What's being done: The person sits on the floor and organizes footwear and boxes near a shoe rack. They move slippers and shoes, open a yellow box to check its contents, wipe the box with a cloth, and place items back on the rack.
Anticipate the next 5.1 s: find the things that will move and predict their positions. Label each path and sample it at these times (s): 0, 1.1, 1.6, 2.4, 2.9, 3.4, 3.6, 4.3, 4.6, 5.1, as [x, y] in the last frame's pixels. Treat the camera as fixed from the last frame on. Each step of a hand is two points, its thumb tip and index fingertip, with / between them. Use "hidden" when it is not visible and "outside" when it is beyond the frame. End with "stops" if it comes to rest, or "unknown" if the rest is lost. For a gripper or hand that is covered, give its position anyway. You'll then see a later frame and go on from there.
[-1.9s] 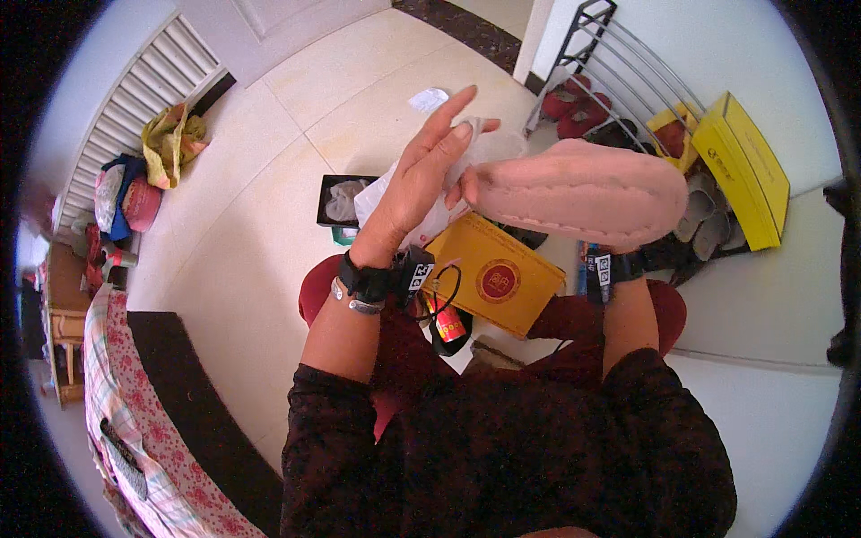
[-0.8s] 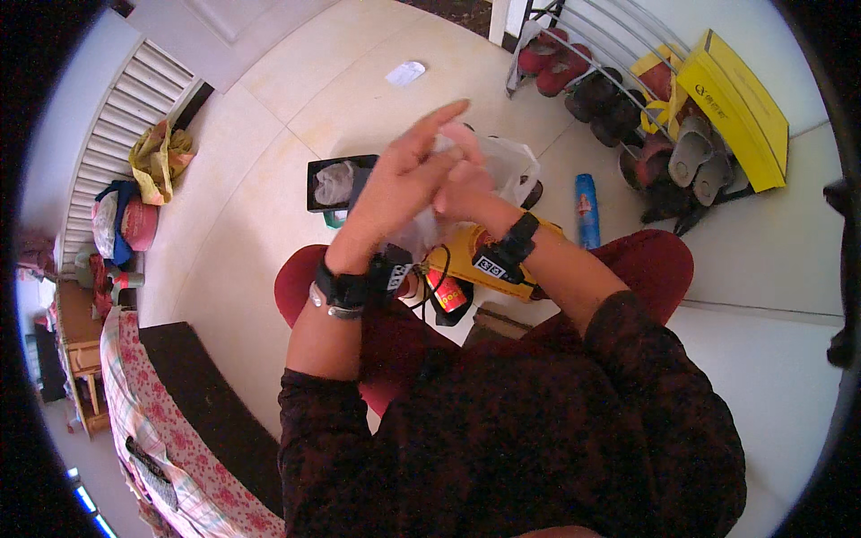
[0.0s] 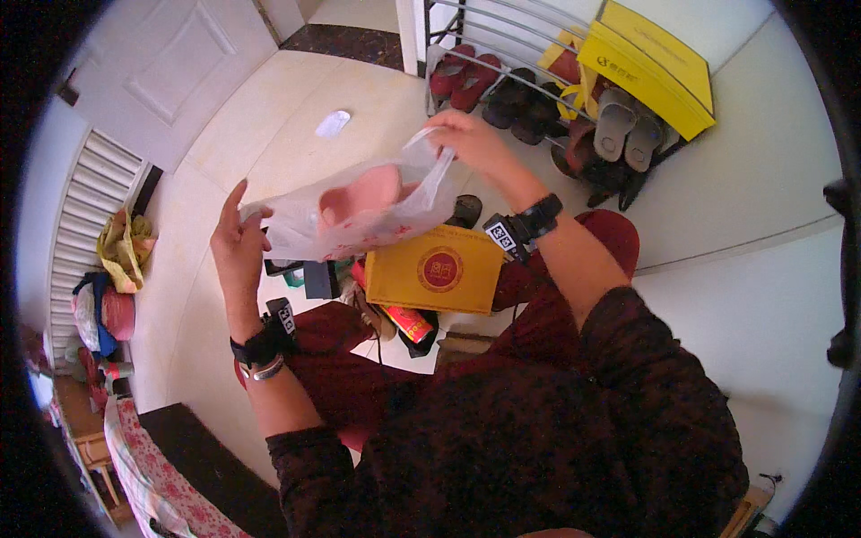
pink slipper: [366, 204] [420, 208] [470, 251] [439, 247] [445, 239] [448, 244] [438, 239] [442, 236] [434, 231] [433, 222]
translucent white plastic bag: [357, 218] [416, 221] [476, 257] [438, 246] [439, 243] [440, 248] [445, 244] [450, 233] [430, 220] [442, 217]
left hand: [261, 214]/[248, 182] [401, 189]/[399, 152] [467, 217]/[466, 194] [423, 187]/[434, 215] [413, 181]/[427, 200] [419, 219]/[423, 212] [415, 213]/[421, 199] [419, 216]/[411, 216] [407, 227]/[403, 231] [402, 178]/[416, 194]
right hand: [427, 152]/[422, 153] [460, 170]/[435, 152] [443, 205]/[412, 185] [445, 196]/[439, 196] [447, 187]/[444, 181] [433, 221]/[414, 193] [429, 202]/[412, 182] [452, 204]/[452, 196] [466, 192]/[463, 189] [458, 184]/[457, 183]

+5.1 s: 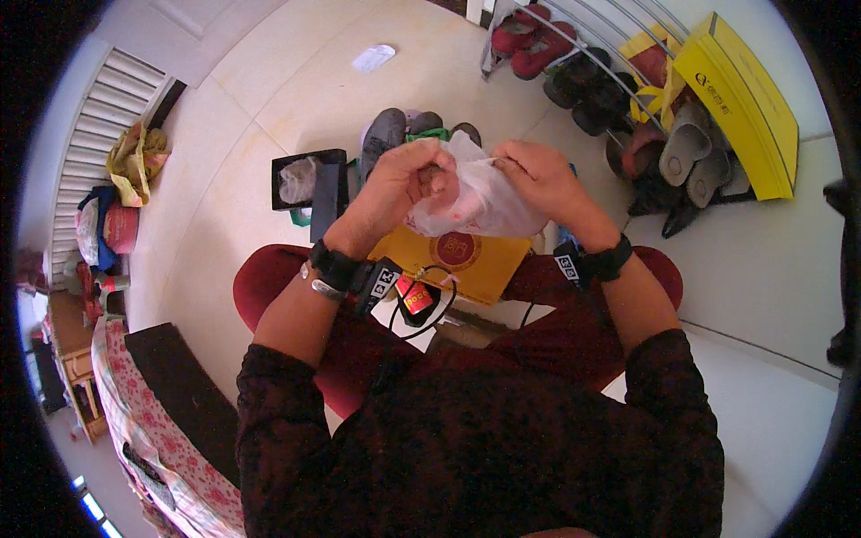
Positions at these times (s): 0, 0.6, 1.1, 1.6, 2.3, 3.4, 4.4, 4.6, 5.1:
pink slipper: [461, 200] [460, 234] [463, 209] [469, 220] [474, 236] [519, 151] [438, 85] stops
translucent white plastic bag: [474, 196] [458, 231] [456, 199] [462, 214] [472, 224] [518, 141] [438, 83] stops
left hand: [435, 142]/[448, 164] [492, 207]/[494, 213] [473, 175]/[477, 179] [479, 188]/[469, 179] [453, 183]/[455, 174] [330, 103]/[334, 86] [341, 109]/[344, 95] [355, 106]/[358, 91] [398, 171]/[396, 153]
right hand: [500, 161]/[499, 159] [492, 172]/[489, 164] [495, 184]/[494, 176] [494, 179]/[486, 169] [473, 182]/[455, 174] [527, 104]/[521, 103] [439, 185]/[439, 191] [434, 209]/[441, 193] [466, 188]/[477, 186]

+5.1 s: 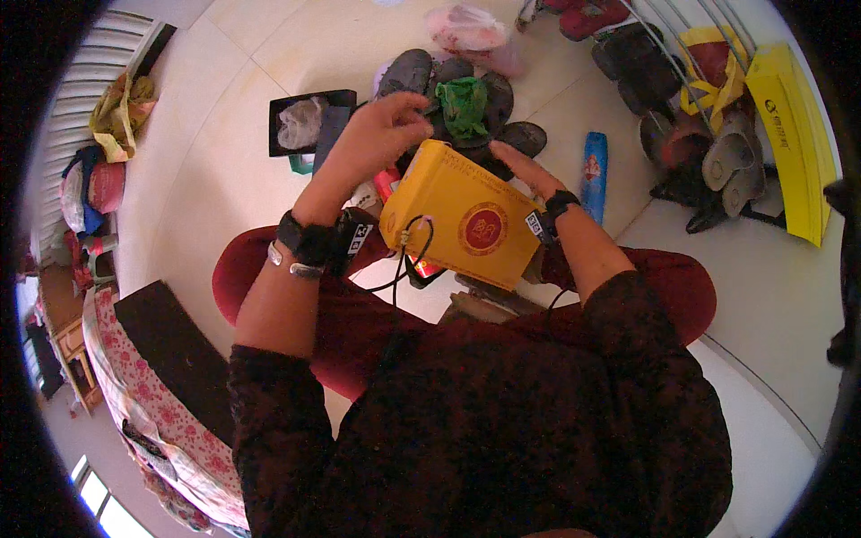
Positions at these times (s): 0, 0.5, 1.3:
yellow box with red round emblem: [465, 218] [462, 212] [462, 163]
left hand: [426, 131]/[423, 108] [407, 199]/[412, 188] [380, 145]/[390, 149]
right hand: [490, 148]/[498, 144] [526, 203]/[533, 196] [548, 153]/[524, 151]

